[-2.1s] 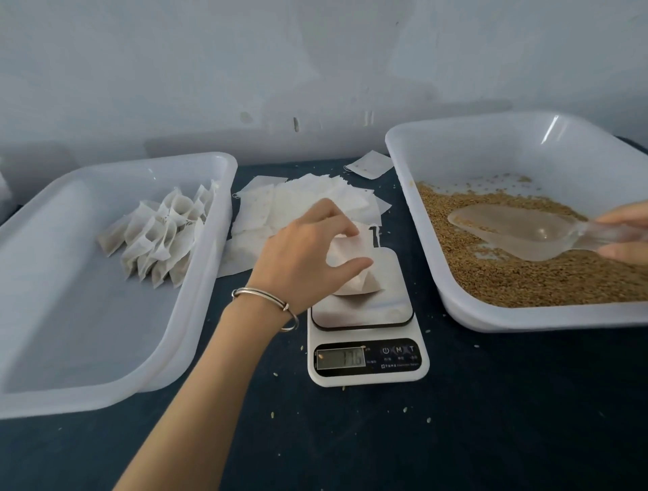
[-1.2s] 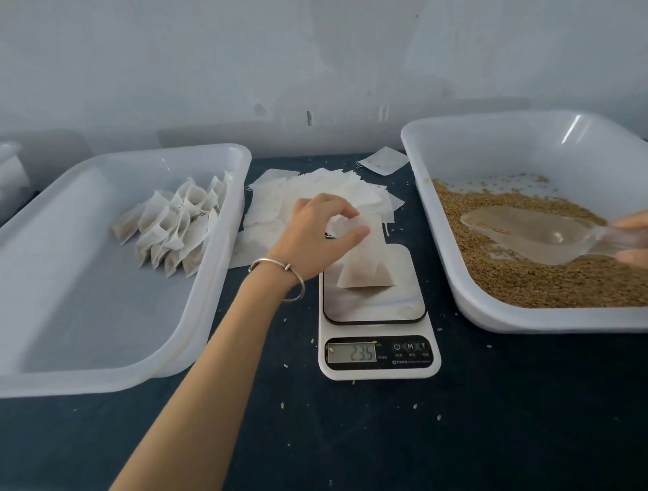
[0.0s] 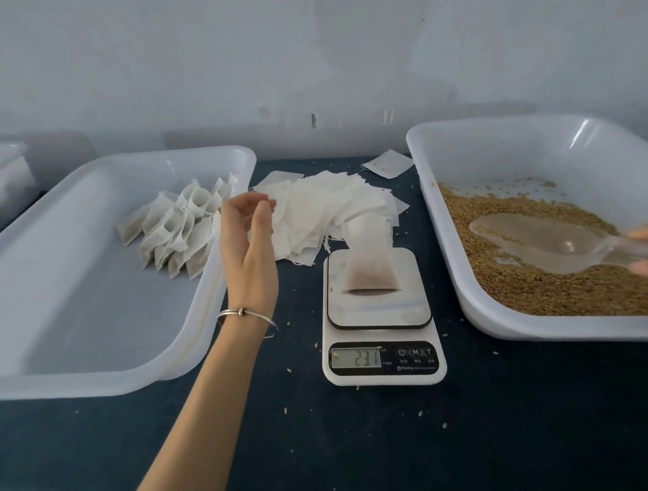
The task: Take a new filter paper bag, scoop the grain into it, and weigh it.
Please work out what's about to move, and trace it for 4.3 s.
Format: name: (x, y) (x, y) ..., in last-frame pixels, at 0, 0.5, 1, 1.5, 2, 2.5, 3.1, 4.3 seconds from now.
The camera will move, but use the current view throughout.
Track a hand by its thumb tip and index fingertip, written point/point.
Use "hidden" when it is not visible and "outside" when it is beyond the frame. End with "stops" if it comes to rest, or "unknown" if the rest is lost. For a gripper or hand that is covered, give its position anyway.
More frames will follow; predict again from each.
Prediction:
white filter paper bag: (370, 255) (370, 255) (372, 259) (378, 267) (378, 266) (378, 265) (380, 267) hidden

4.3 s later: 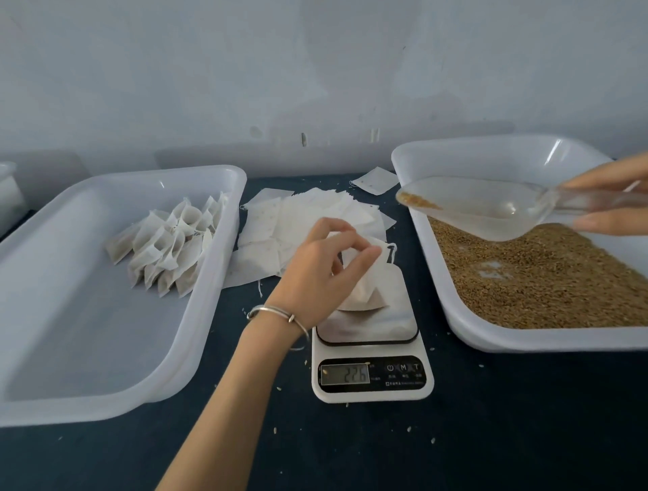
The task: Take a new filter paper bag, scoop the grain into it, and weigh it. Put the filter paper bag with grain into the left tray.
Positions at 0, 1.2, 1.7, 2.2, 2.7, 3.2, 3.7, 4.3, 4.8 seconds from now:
white filter paper bag: hidden (360, 272) (300, 264) (222, 254) (115, 239) (119, 257) stops
white filter paper bag: (253, 263) (253, 263) (253, 263) (253, 263) (253, 263) (274, 259) (306, 252) (324, 320) (369, 358)

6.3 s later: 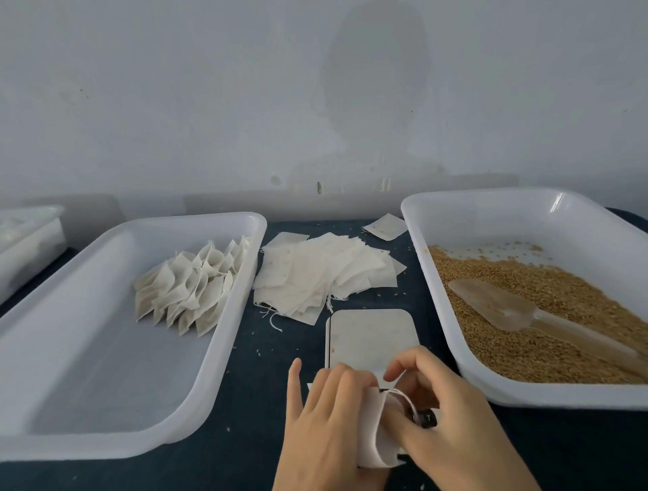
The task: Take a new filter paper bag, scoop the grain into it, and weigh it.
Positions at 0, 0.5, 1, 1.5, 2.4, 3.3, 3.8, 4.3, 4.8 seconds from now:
clear plastic scoop: (511, 310) (511, 310) (511, 310) (511, 310) (520, 297) (523, 316) (537, 295) (510, 329) (534, 302)
white filter paper bag: (375, 425) (358, 416) (366, 418) (378, 370) (327, 347) (328, 352) (334, 347) (327, 352) (329, 339)
left hand: (386, 433)/(375, 401) (361, 409)/(357, 400) (371, 416)/(359, 392) (401, 377)/(377, 354) (348, 359)/(339, 333) (346, 360)/(334, 339) (353, 358)/(345, 336) (346, 363)/(332, 339) (351, 349)/(336, 327)
right hand: (371, 400)/(381, 383) (361, 396)/(348, 425) (366, 407)/(349, 411) (389, 385)/(369, 379) (555, 310)/(542, 293) (559, 339)/(536, 317) (588, 330)/(551, 296) (550, 339)/(528, 337) (563, 334)/(542, 308)

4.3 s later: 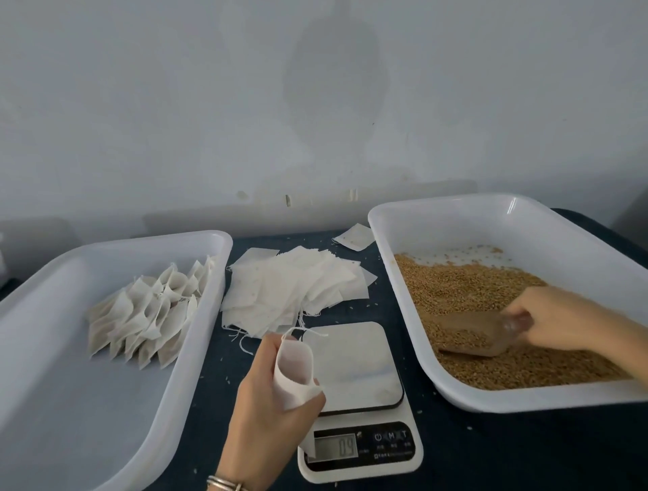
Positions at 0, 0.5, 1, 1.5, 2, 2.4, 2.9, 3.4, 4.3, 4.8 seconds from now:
clear plastic scoop: (478, 333) (497, 307) (492, 308) (499, 312) (441, 327) (409, 328) (404, 325) (397, 309) (399, 305) (398, 298)
white filter paper bag: (295, 380) (296, 365) (299, 373) (305, 380) (318, 373) (327, 370) (338, 364) (339, 354) (347, 350) (346, 347)
left hand: (316, 389)/(301, 364) (321, 373)/(304, 351) (322, 384)/(304, 360) (329, 394)/(310, 366) (339, 394)/(323, 358) (346, 396)/(336, 353) (353, 389)/(345, 347) (357, 376)/(347, 335) (366, 367)/(352, 332) (366, 363)/(353, 331)
right hand: (514, 341)/(494, 341) (525, 336)/(504, 312) (523, 336)/(502, 312) (531, 339)/(511, 314) (501, 351)/(446, 302) (458, 345)/(411, 308) (443, 337)/(400, 304) (424, 309)/(400, 293) (447, 307)/(409, 283) (442, 294)/(416, 273)

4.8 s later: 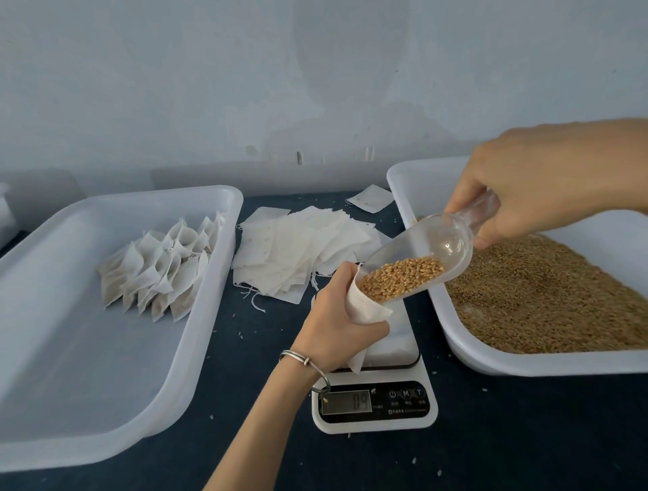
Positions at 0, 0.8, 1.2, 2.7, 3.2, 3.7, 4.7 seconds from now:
clear plastic scoop: (425, 256) (434, 265) (436, 264) (488, 245) hidden hidden (490, 252)
white filter paper bag: (363, 306) (360, 308) (361, 308) (386, 316) (386, 316) (386, 316) (390, 325)
left hand: (385, 323)/(371, 290) (378, 324)/(369, 293) (379, 323)/(368, 293) (398, 294)/(386, 236) unknown
right hand: (474, 253)/(443, 232) (473, 272)/(445, 259) (472, 269)/(449, 255) (543, 281)/(498, 239) unknown

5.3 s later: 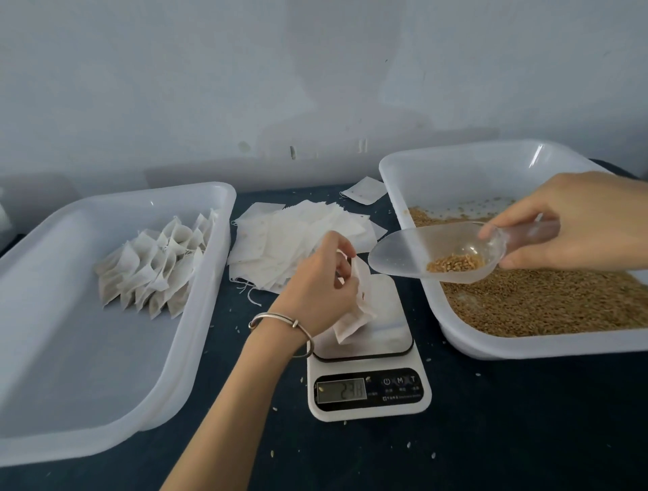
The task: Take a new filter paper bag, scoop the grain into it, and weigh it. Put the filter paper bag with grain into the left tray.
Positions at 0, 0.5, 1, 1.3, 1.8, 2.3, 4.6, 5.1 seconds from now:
clear plastic scoop: (453, 251) (435, 256) (434, 264) (429, 260) (428, 256) (431, 254) (481, 228) (442, 232)
white filter paper bag: (354, 302) (350, 296) (354, 307) (353, 308) (352, 309) (352, 310) (377, 310) (380, 290)
left hand: (352, 275)/(357, 257) (343, 269)/(346, 246) (349, 277)/(354, 276) (350, 276)/(353, 278) (352, 276)/(355, 277) (353, 276)/(357, 276) (400, 324)/(384, 297) (372, 283)/(368, 287)
right hand: (486, 272)/(466, 248) (461, 268)/(441, 241) (472, 269)/(456, 255) (464, 256)/(449, 250) (463, 255)/(459, 247) (471, 260)/(462, 245) (494, 253)/(504, 221) (433, 248)/(431, 202)

